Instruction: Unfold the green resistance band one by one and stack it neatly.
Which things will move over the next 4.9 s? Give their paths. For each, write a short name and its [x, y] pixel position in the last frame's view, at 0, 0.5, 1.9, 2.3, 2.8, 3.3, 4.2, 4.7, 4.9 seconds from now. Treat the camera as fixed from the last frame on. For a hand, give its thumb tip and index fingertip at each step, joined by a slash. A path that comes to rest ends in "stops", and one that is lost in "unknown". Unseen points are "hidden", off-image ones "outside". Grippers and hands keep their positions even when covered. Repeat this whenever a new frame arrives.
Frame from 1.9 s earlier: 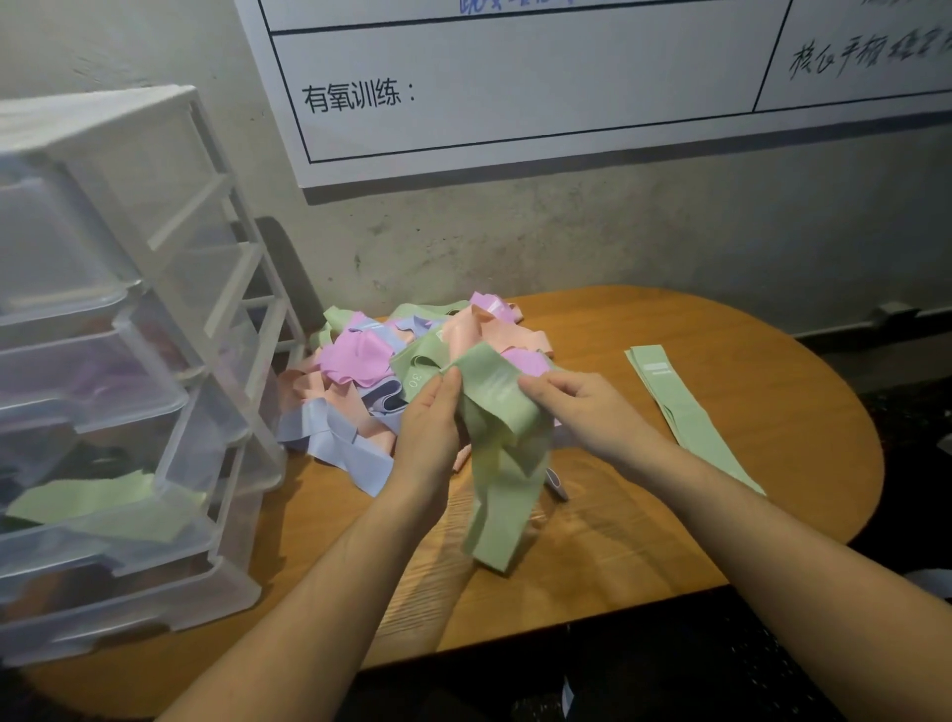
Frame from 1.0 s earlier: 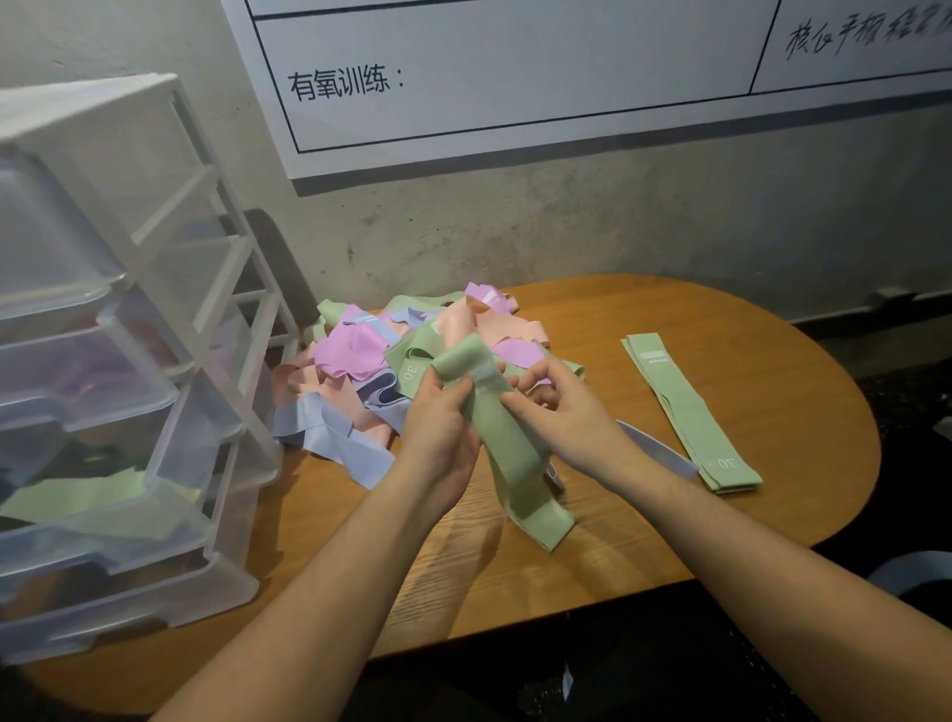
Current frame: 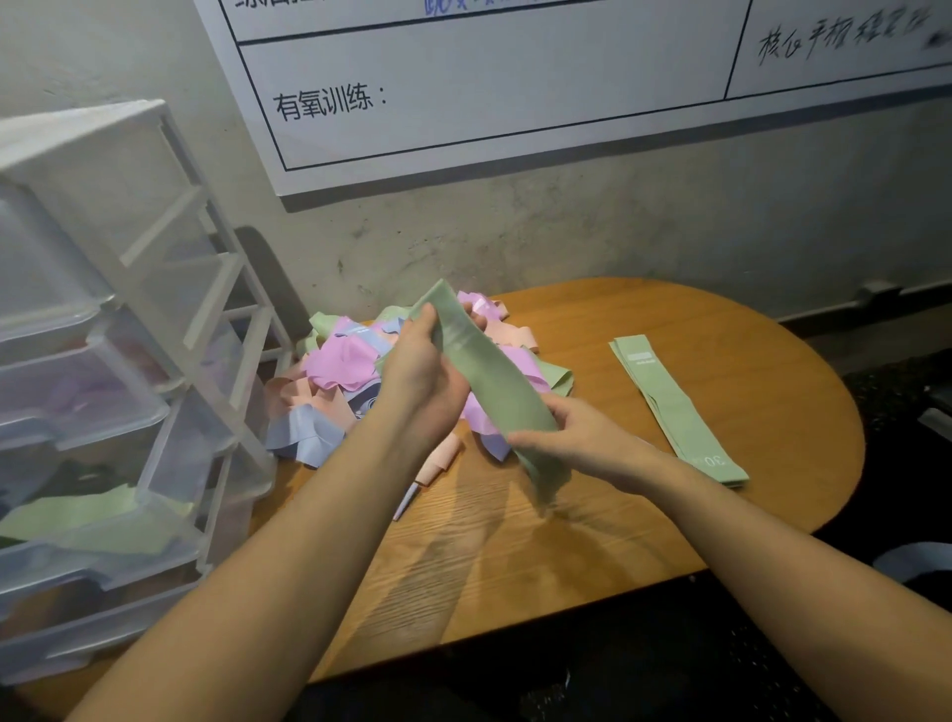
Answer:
green resistance band: [500, 390] [544, 373] [670, 405] [670, 409] [670, 413] [664, 414] [639, 360] stops
left hand: [433, 307]/[464, 307] [479, 291]/[484, 290] [616, 332]/[616, 323] [631, 333]/[629, 324] [623, 338]/[633, 319] [623, 332]/[619, 329] [531, 392]/[539, 387] [411, 426]/[422, 417] [397, 418]/[396, 404]
right hand: [497, 432]/[498, 411] [578, 405]/[581, 414] [703, 450]/[697, 427] [707, 457]/[693, 434] [708, 459]/[688, 432] [701, 461]/[685, 423] [629, 411]/[615, 395] [516, 409]/[504, 396] [482, 396]/[468, 386]

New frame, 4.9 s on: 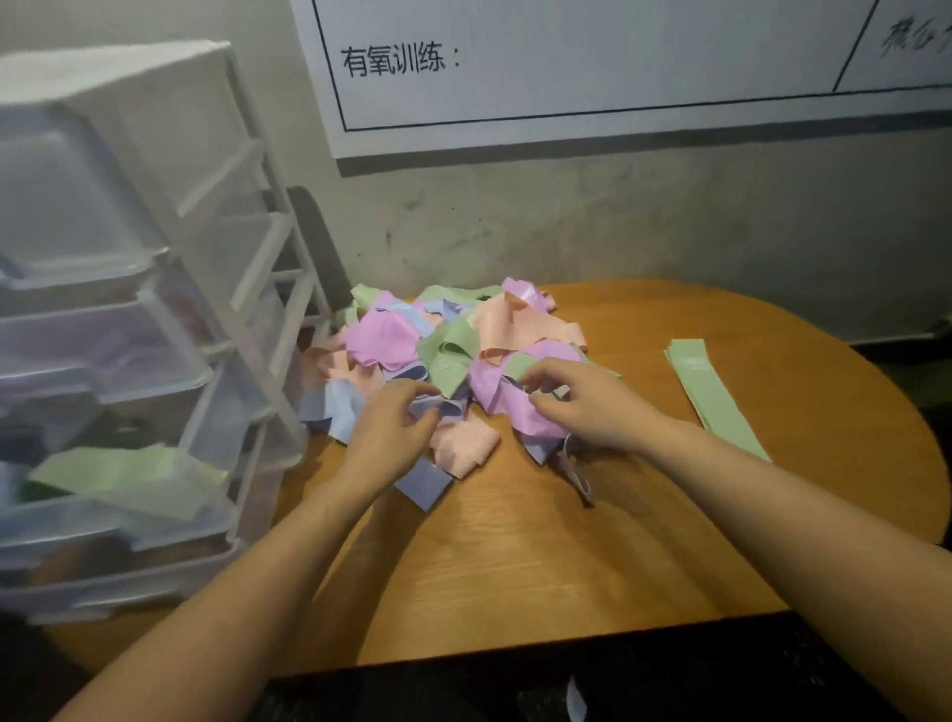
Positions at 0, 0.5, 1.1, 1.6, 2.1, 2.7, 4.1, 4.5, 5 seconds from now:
green resistance band: [449, 351] [449, 356] [454, 362] [481, 351] [518, 367] [501, 413] [543, 413] [558, 395] [611, 365]
left hand: [439, 406]/[439, 392] [426, 376]/[429, 362] [442, 363]/[433, 348] [473, 369]/[469, 332] [491, 344]/[504, 323] [523, 366]/[541, 358] [545, 330]/[572, 333] [531, 306]/[581, 324] [570, 281]/[610, 282]
right hand: [534, 395]/[518, 382] [466, 341]/[456, 330] [469, 359]/[470, 345] [495, 346]/[495, 346] [539, 333]/[535, 329] [534, 360]/[556, 369] [563, 316]/[544, 311] [608, 336]/[560, 366] [639, 383]/[618, 387]

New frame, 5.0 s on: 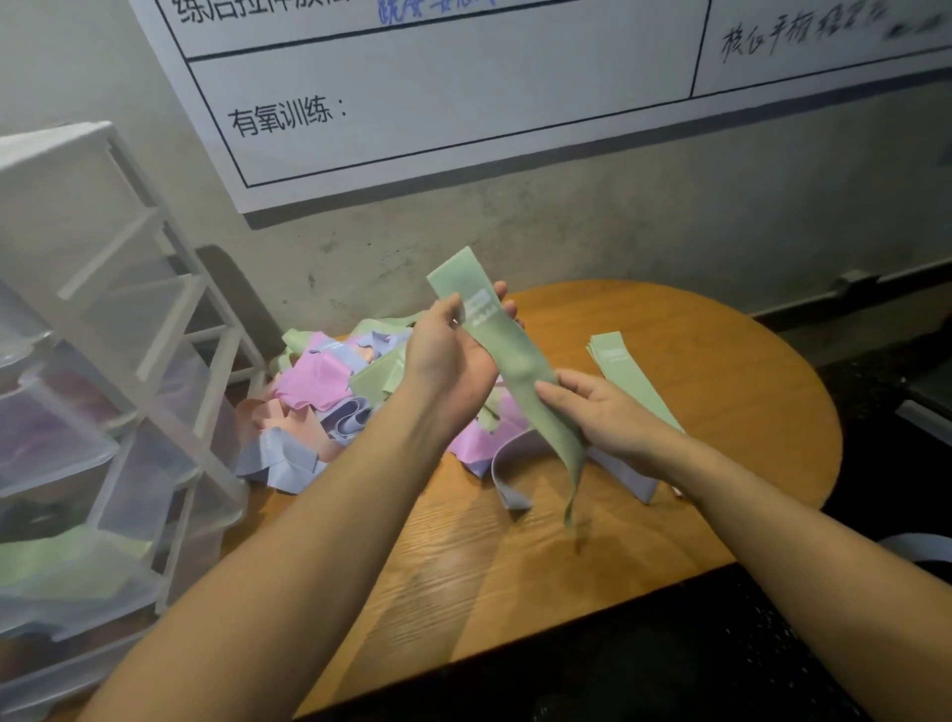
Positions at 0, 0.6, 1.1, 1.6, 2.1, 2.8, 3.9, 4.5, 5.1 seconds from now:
green resistance band: [519, 372] [641, 373] [646, 385] [646, 413] [646, 415] [615, 359] stops
left hand: [460, 302]/[497, 297] [585, 296]/[584, 287] [611, 319]/[601, 311] [612, 341]/[595, 319] [610, 346]/[597, 324] [515, 368]/[523, 358] [372, 420]/[369, 408] [366, 417]/[357, 402] [362, 406]/[329, 374]
right hand: [535, 385]/[519, 393] [691, 383]/[680, 384] [684, 430]/[677, 403] [679, 447]/[671, 428] [686, 455]/[671, 422] [601, 408]/[592, 399] [392, 379]/[378, 370] [379, 403]/[372, 380] [362, 377]/[371, 370]

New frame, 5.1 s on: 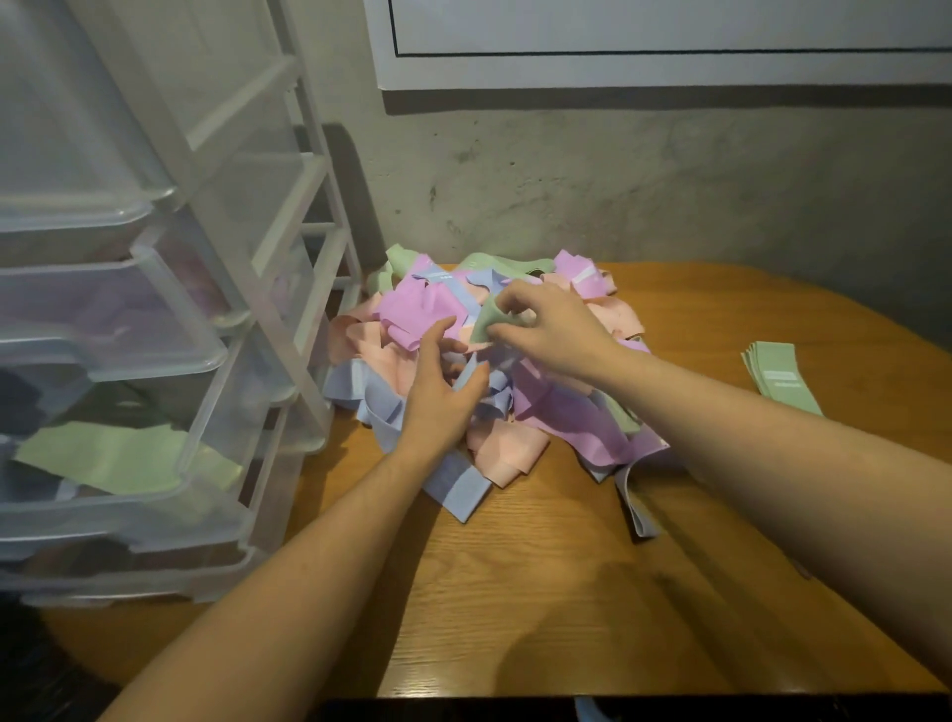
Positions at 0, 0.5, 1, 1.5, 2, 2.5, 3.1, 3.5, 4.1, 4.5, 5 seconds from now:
green resistance band: [495, 314] [540, 320] [643, 397] [715, 401] [711, 430] [703, 425] [764, 422] [792, 422] [854, 372] [859, 412] [830, 416]
left hand: [484, 363]/[456, 317] [505, 371]/[509, 315] [642, 452]/[641, 384] [676, 376]/[671, 345] [702, 373]/[691, 315] [715, 328]/[695, 294] [837, 361]/[811, 333] [843, 362]/[854, 328] [892, 296]/[881, 254] [855, 304]/[897, 311] [830, 346]/[834, 328]
right hand: [492, 329]/[504, 323] [583, 305]/[587, 284] [698, 386]/[658, 367] [757, 412]/[723, 402] [760, 425]/[736, 415] [741, 373]/[737, 361] [853, 318]/[873, 297] [918, 315]/[923, 322] [946, 382]/[908, 400] [934, 434]/[912, 397] [906, 475]/[898, 427]

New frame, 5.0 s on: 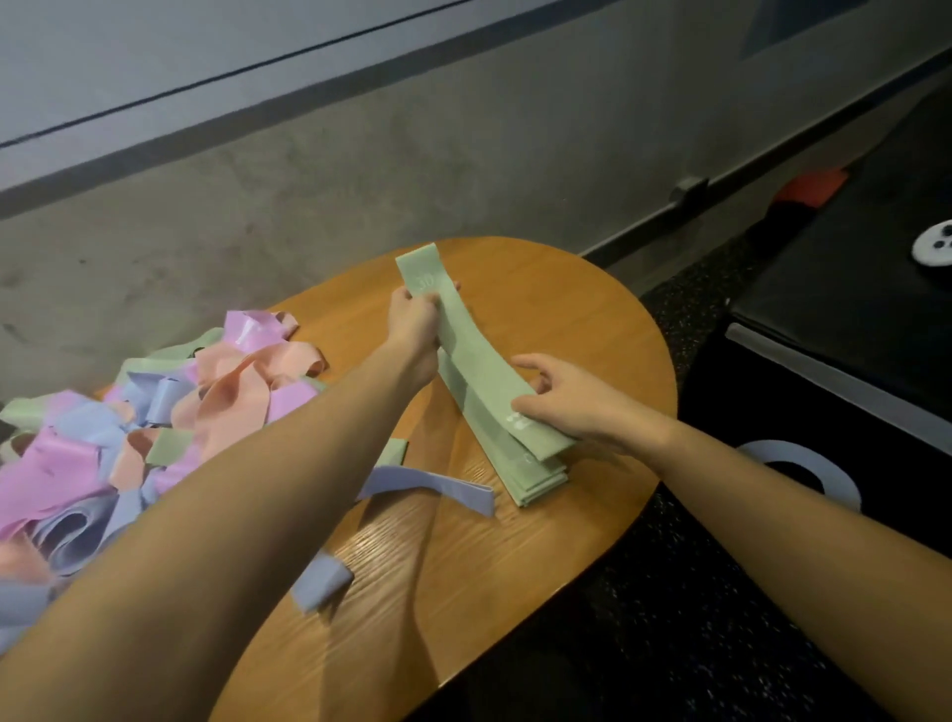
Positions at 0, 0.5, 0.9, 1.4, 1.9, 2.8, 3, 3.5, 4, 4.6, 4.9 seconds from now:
green resistance band: [479, 362] [484, 396] [484, 402] [442, 357] stops
green resistance band: hidden hidden hidden hidden [264, 461] [172, 443] [170, 445] [178, 469] [175, 486] [144, 485] [93, 459]
left hand: [438, 308]/[439, 290] [451, 328]/[428, 303] [446, 334]/[402, 296] [380, 373]/[380, 360] [218, 457]/[224, 431] [143, 509]/[124, 487] [142, 508]/[126, 487] [136, 508]/[109, 469] [134, 481]/[119, 448] [158, 497]/[139, 461] [110, 487]/[82, 440]
right hand: [511, 399]/[506, 354] [504, 439]/[503, 381] [499, 443]/[506, 388] [454, 417]/[448, 406] [311, 448]/[301, 436] [169, 461]/[173, 432] [176, 448]/[213, 456] [137, 461]/[148, 464] [79, 472]/[131, 465] [73, 418]/[95, 430] [95, 410]/[107, 427]

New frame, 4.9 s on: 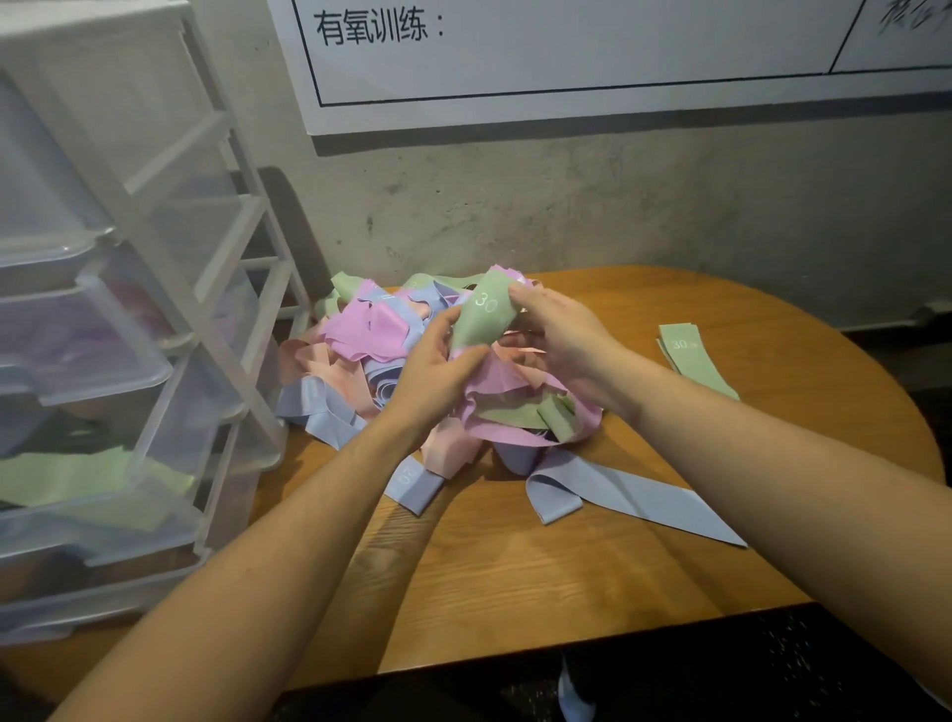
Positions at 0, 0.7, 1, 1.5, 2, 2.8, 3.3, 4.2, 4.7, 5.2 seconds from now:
green resistance band: [485, 325] [481, 327] [503, 320] [526, 367] [570, 350] [740, 413] [805, 409] [793, 362] [758, 380] [724, 412]
left hand: [485, 349]/[478, 309] [482, 391]/[474, 353] [473, 403]/[474, 370] [449, 395]/[464, 403] [520, 371]/[503, 346] [686, 463]/[685, 442] [810, 341]/[809, 344] [735, 286]/[734, 270] [700, 317]/[689, 298] [683, 341]/[676, 324]
right hand: [507, 291]/[503, 306] [502, 289]/[504, 300] [537, 264]/[532, 271] [579, 329]/[565, 263] [624, 336]/[655, 289] [814, 329]/[808, 314] [833, 308]/[808, 298] [832, 398]/[827, 387] [808, 415]/[796, 415] [757, 437]/[764, 431]

